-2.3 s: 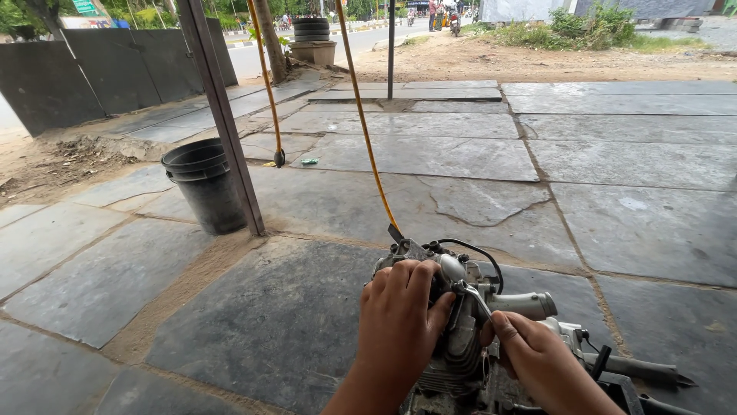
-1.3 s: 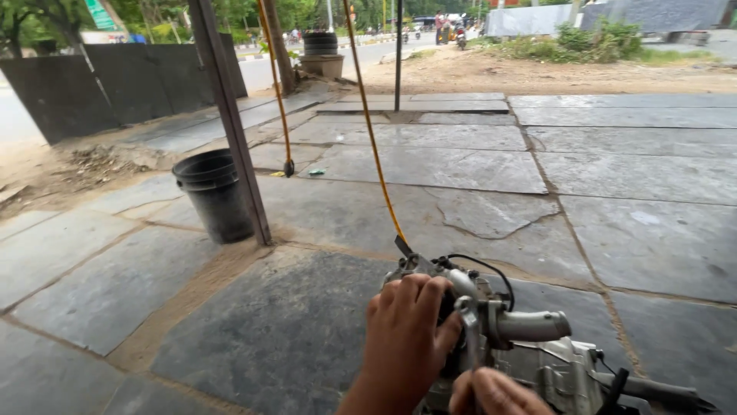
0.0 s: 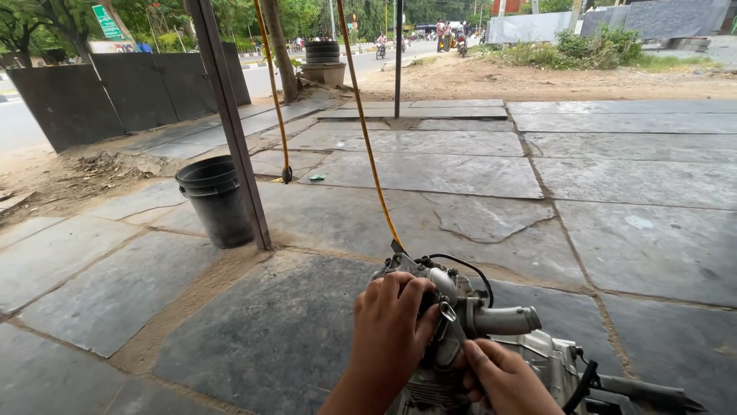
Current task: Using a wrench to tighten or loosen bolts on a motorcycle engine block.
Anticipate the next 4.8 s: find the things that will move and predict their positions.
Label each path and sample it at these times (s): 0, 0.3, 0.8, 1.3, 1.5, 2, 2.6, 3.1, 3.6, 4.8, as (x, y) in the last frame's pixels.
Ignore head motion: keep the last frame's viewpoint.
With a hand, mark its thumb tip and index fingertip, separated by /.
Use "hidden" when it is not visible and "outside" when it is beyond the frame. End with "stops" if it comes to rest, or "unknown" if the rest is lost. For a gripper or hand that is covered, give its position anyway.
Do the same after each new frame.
silver ring wrench: (462, 339) (470, 322) (464, 331) (476, 332) (458, 328) (445, 329) (464, 313) (460, 318) (455, 339) (472, 323)
right hand: (471, 345)/(460, 364) (479, 327)/(470, 350) (465, 341)/(466, 368) (490, 317)/(472, 361) (470, 324)/(466, 367) (447, 332)/(438, 370) (470, 316)/(459, 328) (465, 320)/(467, 341) (463, 331)/(446, 351) (476, 325)/(483, 356)

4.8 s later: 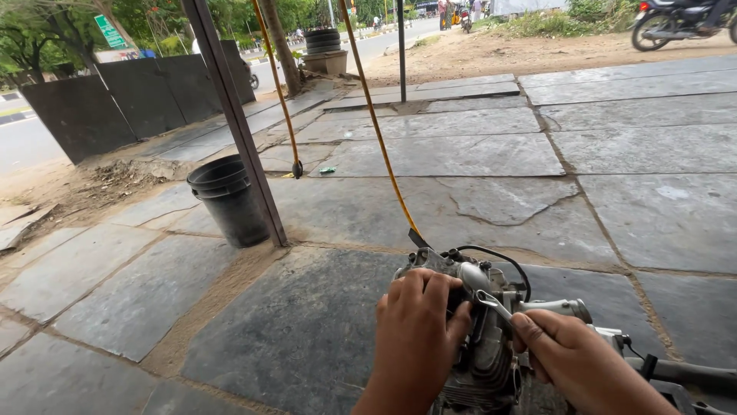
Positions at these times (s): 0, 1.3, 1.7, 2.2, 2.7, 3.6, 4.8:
silver ring wrench: (507, 317) (485, 325) (486, 296) (500, 308) (496, 322) (509, 319) (509, 324)
left hand: (468, 312)/(453, 286) (461, 308)/(446, 283) (460, 307)/(449, 280) (462, 322)/(442, 291) (466, 316)/(444, 291) (468, 314)/(449, 294) (467, 335)/(454, 293)
right hand: (512, 319)/(521, 352) (492, 325)/(481, 355) (480, 309)/(455, 337) (510, 318)/(495, 285) (502, 338)/(486, 317) (517, 319)/(510, 346) (515, 321)/(511, 351)

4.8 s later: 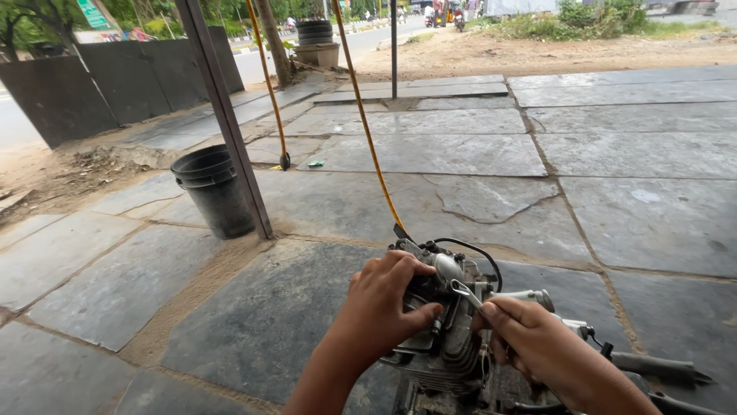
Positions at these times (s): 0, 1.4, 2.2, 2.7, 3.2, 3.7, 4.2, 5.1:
silver ring wrench: (478, 305) (441, 344) (437, 309) (453, 310) (467, 311) (480, 312) (433, 308) (466, 313)
left hand: (436, 314)/(426, 276) (448, 271)/(418, 275) (446, 267)/(416, 263) (451, 277)/(416, 271) (447, 278)/(420, 276) (451, 266)/(418, 285) (451, 274)/(421, 279) (451, 274)/(425, 284)
right hand: (483, 303)/(478, 331) (448, 312)/(428, 325) (447, 315)/(430, 322) unknown

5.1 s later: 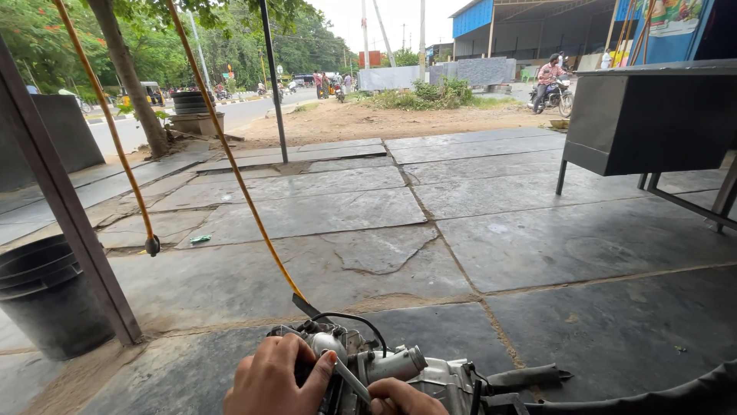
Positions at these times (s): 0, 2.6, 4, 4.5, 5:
silver ring wrench: (358, 387) (376, 383) hidden hidden (364, 393)
left hand: (331, 356)/(308, 372) (330, 375)/(330, 359) (332, 376)/(330, 363) (326, 378)/(330, 360) (332, 394)/(334, 339)
right hand: (373, 397)/(373, 391) (397, 388)/(397, 392) unknown

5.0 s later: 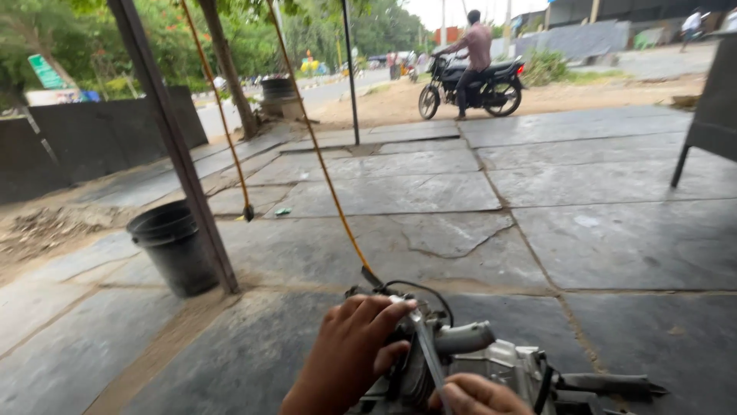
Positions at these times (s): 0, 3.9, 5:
silver ring wrench: (433, 363) (439, 320) hidden
left hand: (407, 354)/(411, 306) (366, 283)/(362, 279) (424, 287)/(397, 282)
right hand: (448, 383)/(439, 400) (462, 330)/(441, 368) (492, 279)/(498, 294)

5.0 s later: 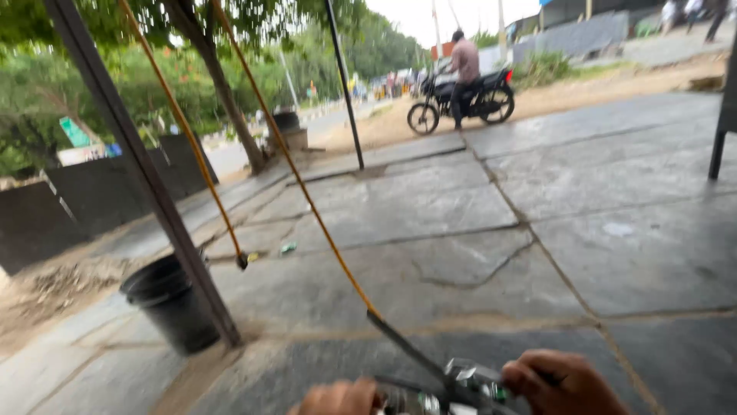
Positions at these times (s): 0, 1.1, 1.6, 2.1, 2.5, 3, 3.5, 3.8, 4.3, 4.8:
silver ring wrench: hidden (399, 384) (380, 410) (378, 412) (372, 404) (377, 408) (446, 407) (433, 414) outside (506, 395)
left hand: outside/(366, 406) outside outside outside outside outside outside outside/(391, 410) outside outside
right hand: (505, 375)/(516, 394) outside outside outside outside outside (453, 405)/outside (442, 406)/(453, 414) outside outside

